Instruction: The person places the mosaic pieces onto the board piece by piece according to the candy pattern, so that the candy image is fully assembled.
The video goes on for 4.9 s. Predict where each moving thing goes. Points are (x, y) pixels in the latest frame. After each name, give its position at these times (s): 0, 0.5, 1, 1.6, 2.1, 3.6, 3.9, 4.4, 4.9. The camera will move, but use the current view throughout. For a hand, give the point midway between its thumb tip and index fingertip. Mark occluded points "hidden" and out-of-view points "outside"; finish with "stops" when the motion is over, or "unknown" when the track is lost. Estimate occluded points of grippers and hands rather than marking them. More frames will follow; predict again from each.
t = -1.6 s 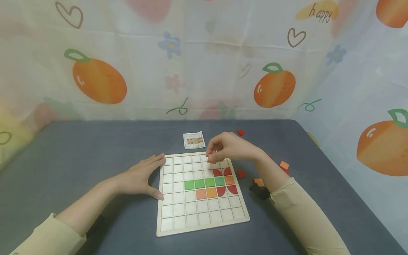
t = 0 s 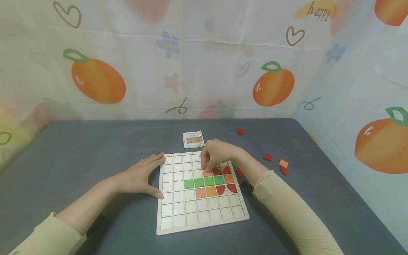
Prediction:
orange square tile: (257, 181) (257, 181) (257, 181) (258, 181) (258, 178) (195, 161) (191, 164) (197, 171) (198, 173)
right hand: (202, 170) (205, 166) (233, 169) (251, 179) (254, 178) (189, 159) (186, 161) (192, 168) (193, 170)

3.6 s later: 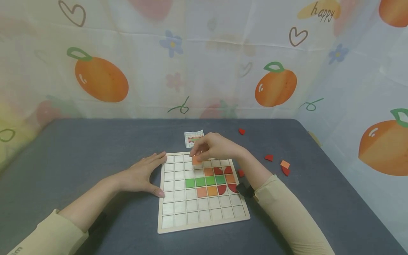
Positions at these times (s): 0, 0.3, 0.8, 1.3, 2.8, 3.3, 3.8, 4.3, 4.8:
orange square tile: (196, 161) (193, 163) (199, 171) stops
right hand: (191, 158) (188, 160) (193, 167) (194, 169) (198, 151) (219, 144) (233, 156) (235, 159) (235, 163)

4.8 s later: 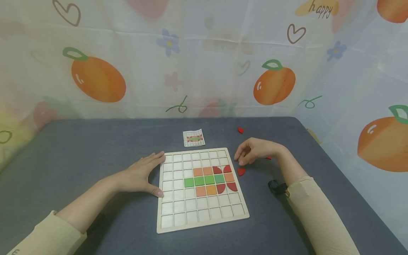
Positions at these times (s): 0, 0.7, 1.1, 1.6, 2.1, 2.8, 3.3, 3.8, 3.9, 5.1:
red quarter-circle tile: (241, 171) (241, 171) (241, 172) (240, 170) (241, 164) (214, 158) (189, 165) (187, 171) stops
right hand: (233, 162) (235, 168) (235, 171) (235, 172) (236, 166) (208, 155) (185, 160) (184, 168) (184, 168) (183, 162)

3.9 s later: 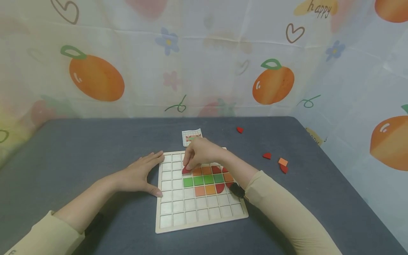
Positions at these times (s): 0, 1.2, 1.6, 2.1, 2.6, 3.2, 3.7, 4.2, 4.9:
red quarter-circle tile: (266, 155) (266, 155) (266, 155) (266, 155) (266, 155) (267, 155) (263, 150) (233, 149) (206, 161)
right hand: (183, 168) (182, 161) (208, 147) (249, 145) (262, 153) (264, 157) (258, 151) (229, 152) (201, 165)

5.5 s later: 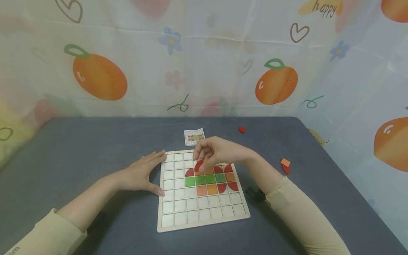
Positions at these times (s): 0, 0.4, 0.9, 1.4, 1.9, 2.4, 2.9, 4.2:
red quarter-circle tile: (199, 166) (198, 162) (192, 165) (190, 190) stops
right hand: (195, 166) (195, 163) (188, 166) (186, 187) (186, 188) (186, 188) (204, 152) (277, 158)

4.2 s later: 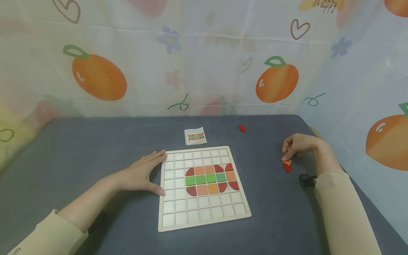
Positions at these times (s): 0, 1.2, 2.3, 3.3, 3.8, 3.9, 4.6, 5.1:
orange square tile: (287, 161) (287, 157) (202, 152) (179, 181) stops
right hand: (278, 156) (281, 156) (199, 149) (174, 177) (175, 180) (175, 181) (182, 155) (213, 128)

